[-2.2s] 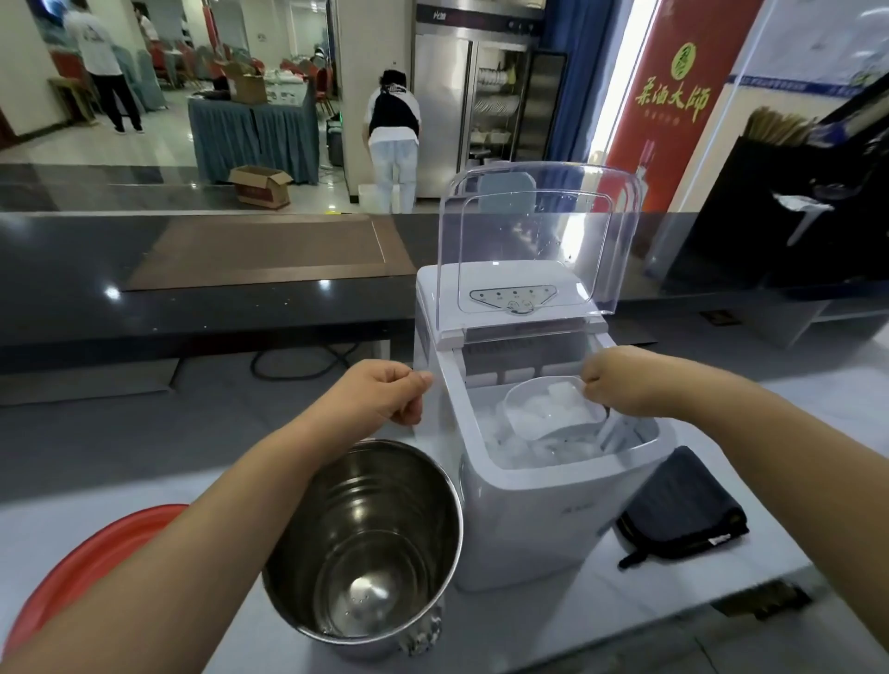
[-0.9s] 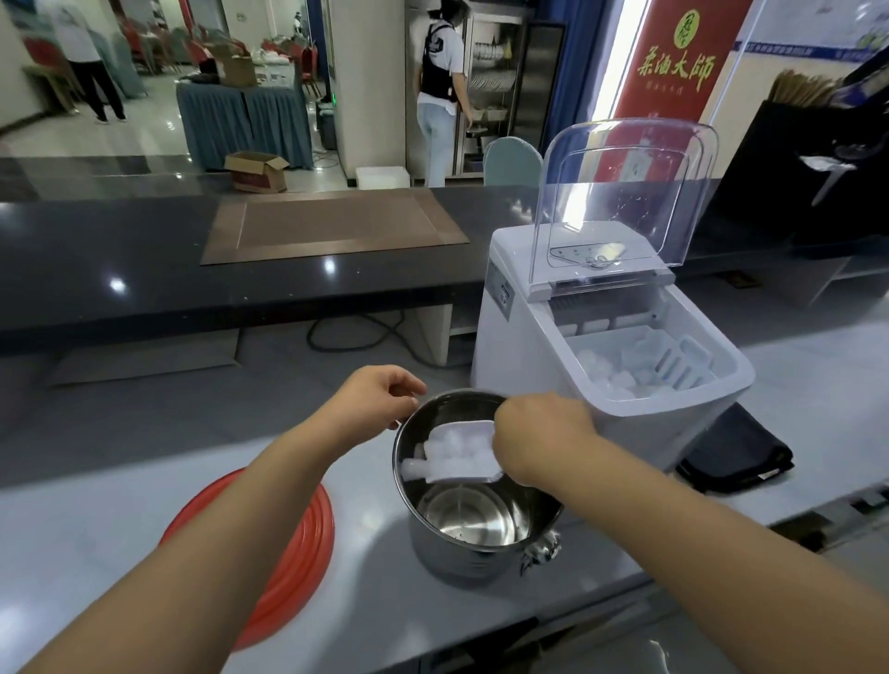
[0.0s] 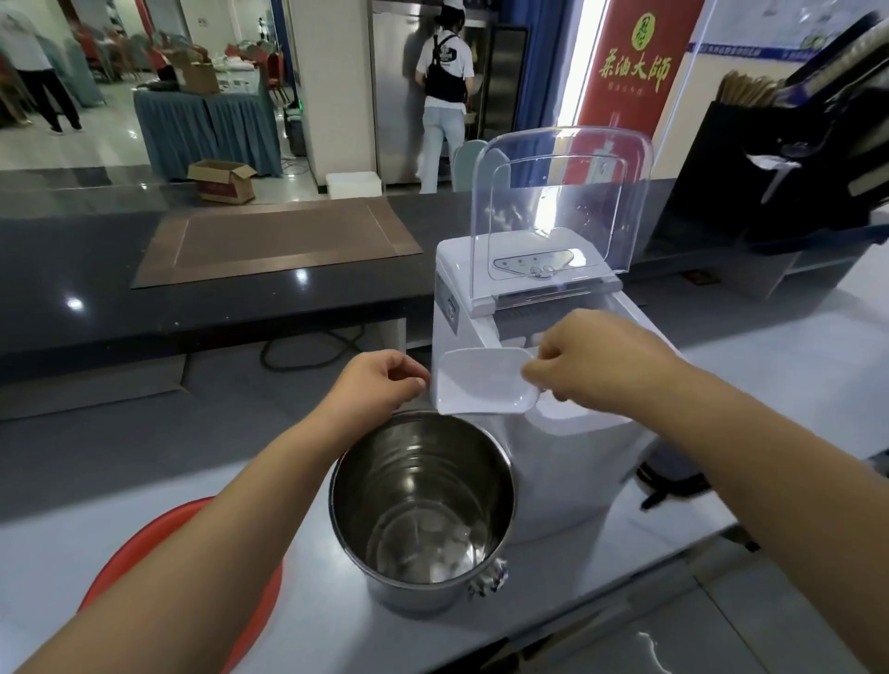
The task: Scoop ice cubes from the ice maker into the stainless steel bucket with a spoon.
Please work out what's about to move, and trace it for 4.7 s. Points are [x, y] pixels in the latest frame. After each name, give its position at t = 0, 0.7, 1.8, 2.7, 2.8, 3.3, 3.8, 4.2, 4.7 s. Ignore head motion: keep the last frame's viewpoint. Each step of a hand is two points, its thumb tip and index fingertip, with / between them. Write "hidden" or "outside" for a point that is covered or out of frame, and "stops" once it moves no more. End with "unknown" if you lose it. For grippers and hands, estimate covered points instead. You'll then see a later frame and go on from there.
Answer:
white plastic ice scoop: [486, 381] [613, 348] [571, 379] [568, 381] [567, 372] [571, 357] [578, 351] [504, 385] [423, 488]
left hand: [421, 381]/[429, 375] [493, 338]/[479, 353] [492, 338]/[481, 351] [493, 338]/[481, 353] [493, 338]/[481, 351] [493, 338]/[482, 353] [472, 338]/[462, 358] [414, 345]/[406, 370] [382, 382]/[371, 406]
right hand: [534, 364]/[554, 387] [650, 310]/[641, 318] [586, 351]/[593, 365] [593, 364]/[609, 374] [597, 353]/[605, 370] [616, 353]/[617, 373] [624, 357]/[630, 376] [553, 389]/[560, 410] [472, 456]/[477, 466]

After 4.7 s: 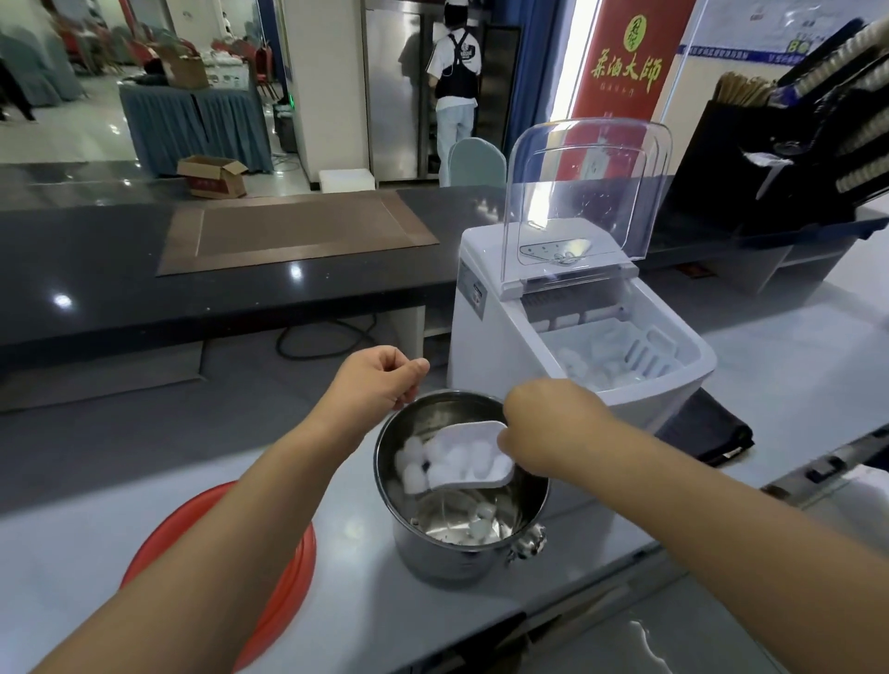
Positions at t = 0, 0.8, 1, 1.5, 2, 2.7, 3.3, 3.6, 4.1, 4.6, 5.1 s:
white plastic ice scoop: [469, 456] [524, 368] [574, 325] [632, 330] [590, 356] [590, 372] [590, 367] [589, 354] [600, 342] [574, 322] [468, 367]
stainless steel bucket: [461, 484] [461, 484] [461, 484] [461, 484] [461, 484] [461, 484] [461, 484] [461, 484] [461, 484] [458, 482] [436, 473]
left hand: [424, 359]/[416, 382] [448, 361]/[437, 378] [480, 352]/[469, 366] [517, 321]/[514, 344] [522, 318]/[516, 336] [523, 319]/[514, 336] [523, 320]/[515, 336] [522, 320]/[516, 338] [516, 332]/[506, 345] [435, 393]/[436, 396] [374, 404]/[386, 406]
right hand: [514, 426]/[521, 434] [577, 353]/[588, 376] [626, 318]/[632, 345] [661, 302]/[677, 310] [607, 331]/[630, 339] [601, 350]/[625, 347] [607, 351]/[623, 358] [621, 334]/[637, 345] [636, 332]/[643, 344] [616, 323]/[630, 339] [519, 356]/[530, 378]

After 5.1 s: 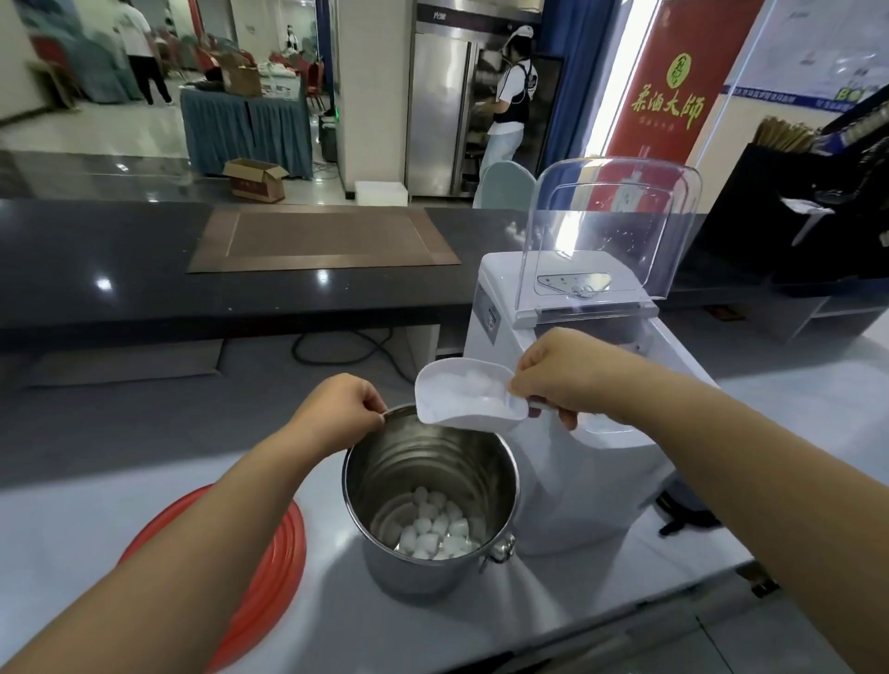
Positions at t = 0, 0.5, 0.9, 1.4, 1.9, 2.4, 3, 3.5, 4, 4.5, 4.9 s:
white plastic ice scoop: [471, 395] [407, 469] [411, 470] [486, 400] [635, 360] [626, 388] [609, 398] [588, 411] [587, 407] [602, 392] [614, 375]
left hand: [375, 420]/[387, 424] [359, 420]/[371, 423] [361, 419]/[371, 425] [419, 371]/[420, 361] [499, 367]/[495, 363] [539, 346]/[508, 337] [539, 346]/[517, 340] stops
right hand: [523, 389]/[532, 413] [445, 439]/[451, 453] [443, 438]/[446, 436] [523, 381]/[545, 399] [671, 346]/[687, 365] [650, 355]/[652, 359] [626, 365]/[649, 374] [599, 387]/[630, 385] [606, 384]/[629, 391] [630, 370]/[653, 382] [644, 366]/[647, 384]

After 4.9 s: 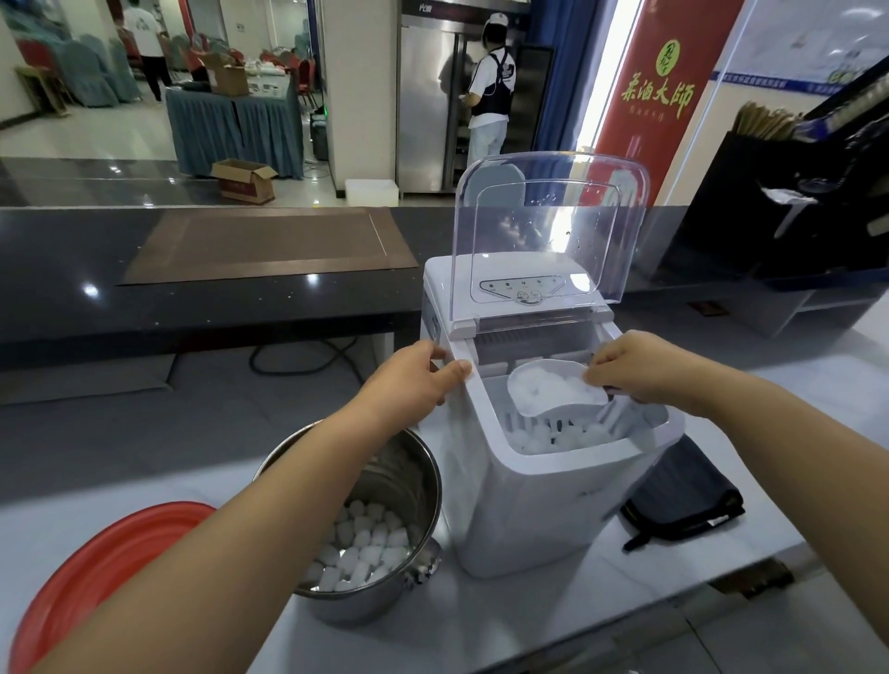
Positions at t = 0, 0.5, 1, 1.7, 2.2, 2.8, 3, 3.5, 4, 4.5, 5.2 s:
white plastic ice scoop: [556, 389] [478, 389] [354, 454] [338, 483] [450, 400] [572, 389] [568, 398] [532, 419] [527, 429] [536, 420] [554, 391]
left hand: [469, 358]/[450, 355] [387, 375]/[390, 381] [289, 381]/[300, 391] [297, 384]/[308, 390] [365, 374]/[372, 375] [459, 357]/[445, 372] [467, 359]/[447, 372] [467, 361]/[453, 374] [468, 361]/[452, 374] [467, 360]/[455, 375] [447, 367]/[443, 388]
right hand: [587, 379]/[591, 398] [516, 378]/[524, 402] [410, 436]/[412, 460] [376, 448]/[385, 456] [497, 375]/[516, 400] [611, 353]/[614, 363] [598, 358]/[599, 364] [555, 397]/[575, 401] [550, 410]/[566, 415] [569, 407]/[583, 409] [597, 391]/[604, 405]

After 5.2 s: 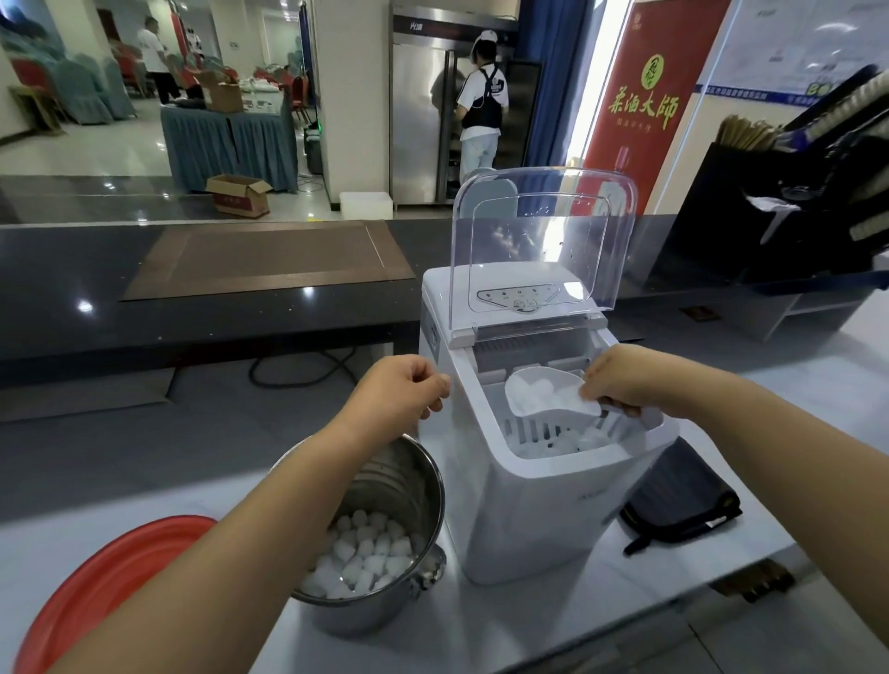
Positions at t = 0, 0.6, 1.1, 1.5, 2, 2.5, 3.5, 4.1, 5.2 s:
white plastic ice scoop: [551, 396] [423, 404] [343, 483] [340, 516] [355, 476] [505, 374] [579, 410] [566, 422] [545, 438]
left hand: [448, 374]/[444, 395] [352, 382]/[351, 403] [298, 395]/[295, 414] [299, 404]/[290, 422] [335, 384]/[333, 399] [415, 383]/[410, 393] [467, 376]/[453, 387] stops
right hand: [594, 395]/[600, 408] [466, 398]/[473, 419] [392, 455]/[398, 477] [358, 489]/[380, 481] [383, 442]/[408, 447] [533, 353]/[560, 374] [622, 377]/[609, 387] [593, 395]/[604, 405] [562, 430]/[581, 440]

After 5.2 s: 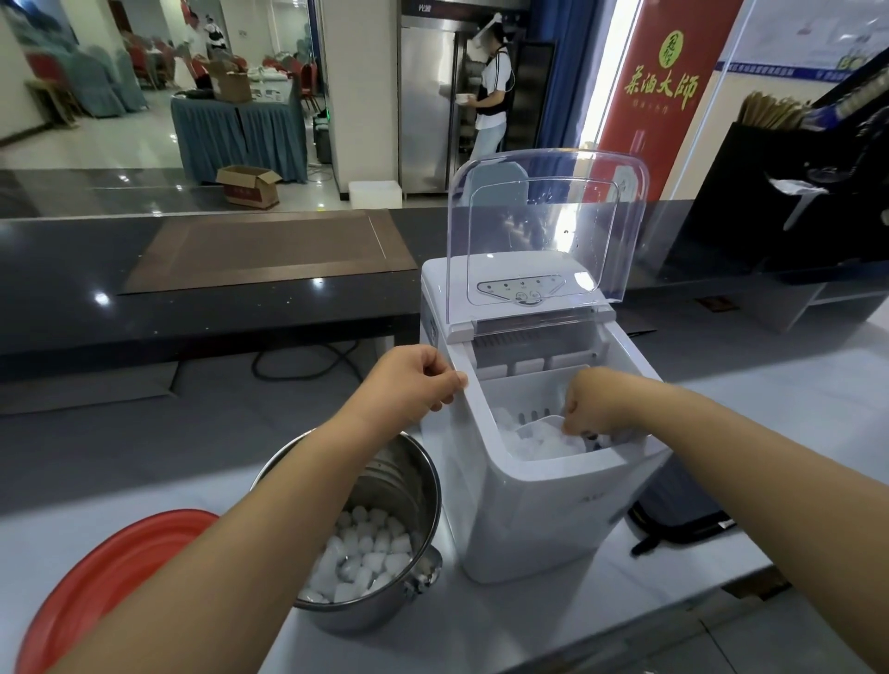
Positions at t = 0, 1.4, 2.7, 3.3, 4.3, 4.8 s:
white plastic ice scoop: [547, 438] [538, 390] [341, 485] [492, 383] [567, 422] [532, 441]
left hand: [465, 373]/[453, 386] [429, 374]/[416, 391] [308, 383]/[299, 406] [390, 375]/[381, 395] [462, 369]/[447, 385] [462, 370]/[446, 384]
right hand: [565, 429]/[585, 440] [584, 391]/[597, 416] [374, 453]/[386, 457] [524, 365]/[553, 388] [593, 386]/[602, 395] [547, 428]/[568, 439]

